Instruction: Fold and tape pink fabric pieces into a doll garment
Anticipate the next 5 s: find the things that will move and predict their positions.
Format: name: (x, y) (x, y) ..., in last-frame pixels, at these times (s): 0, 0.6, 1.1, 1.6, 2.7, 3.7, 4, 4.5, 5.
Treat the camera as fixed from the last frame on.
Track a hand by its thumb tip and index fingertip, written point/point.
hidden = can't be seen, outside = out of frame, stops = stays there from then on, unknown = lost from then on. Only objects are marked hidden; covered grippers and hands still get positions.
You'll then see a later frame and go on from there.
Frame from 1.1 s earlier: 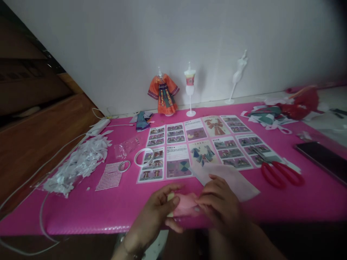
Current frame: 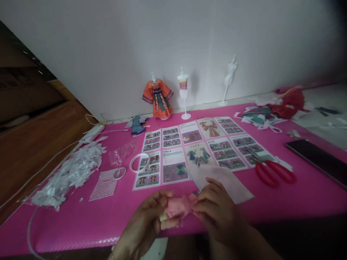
pink fabric doll garment with yellow trim: (178, 207) (177, 207) (177, 207) (179, 209) (186, 206) (183, 203) (184, 202) (184, 202) (181, 197)
left hand: (171, 201)/(170, 195) (172, 202)/(170, 195) (171, 203)/(168, 195) (171, 206)/(170, 198) (185, 210)/(179, 199) (178, 205)/(172, 196) (181, 205)/(174, 195) (189, 213)/(180, 196) (186, 205)/(176, 191)
right hand: (200, 211)/(195, 213) (195, 209)/(195, 212) (197, 205)/(195, 209) (200, 204)/(198, 209) (202, 204)/(200, 210) (203, 198)/(202, 199) (203, 197)/(202, 199) (197, 182)/(197, 186) (195, 201)/(192, 202)

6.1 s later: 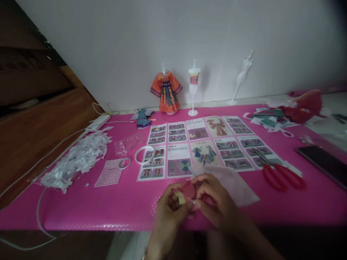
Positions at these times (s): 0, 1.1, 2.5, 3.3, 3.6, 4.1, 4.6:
right hand: (201, 201)/(200, 203) (199, 205)/(195, 208) (201, 204)/(198, 209) (203, 201)/(200, 206) (204, 197)/(197, 197) (203, 203)/(201, 205) (202, 203)/(200, 205)

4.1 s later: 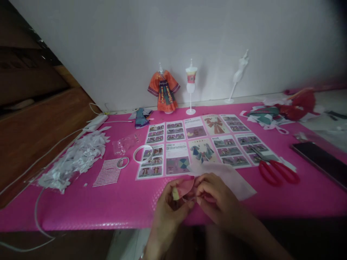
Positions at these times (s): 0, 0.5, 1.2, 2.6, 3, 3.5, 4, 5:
pink fabric doll garment with yellow trim: (185, 188) (185, 189) (185, 189) (196, 168) (196, 165) stops
left hand: (196, 202)/(184, 182) (193, 198)/(184, 182) (195, 194)/(184, 180) (200, 165)/(194, 155) (200, 165)/(193, 154) (198, 164)/(191, 154) (199, 167)/(192, 155) (201, 168)/(194, 155)
right hand: (201, 199)/(199, 201) (199, 199)/(198, 201) (197, 195)/(199, 199) (201, 164)/(201, 169) (202, 164)/(202, 170) (207, 165)/(205, 163) (202, 166)/(201, 169) (202, 167)/(201, 169)

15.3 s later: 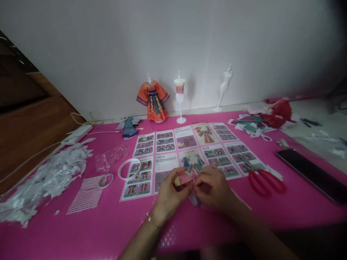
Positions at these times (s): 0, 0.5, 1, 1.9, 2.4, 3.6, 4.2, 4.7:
pink fabric doll garment with yellow trim: (188, 179) (188, 179) (192, 184) (195, 191) (196, 196) (193, 193) (191, 191) (187, 195)
small white tape backing strip: hidden hidden hidden (184, 176) hidden (47, 220) stops
left hand: (193, 186)/(187, 170) (193, 186)/(187, 170) (192, 187)/(186, 169) (181, 174)/(181, 171) (190, 183)/(191, 181) (37, 222)/(44, 221) (161, 183)/(165, 185) (169, 179)/(168, 187)
right hand: (197, 187)/(197, 189) (197, 186)/(197, 189) (200, 181)/(199, 185) (201, 176)/(201, 178) (195, 181)/(194, 184) (198, 176)/(197, 180) (200, 174)/(198, 175) (197, 197)/(200, 202)

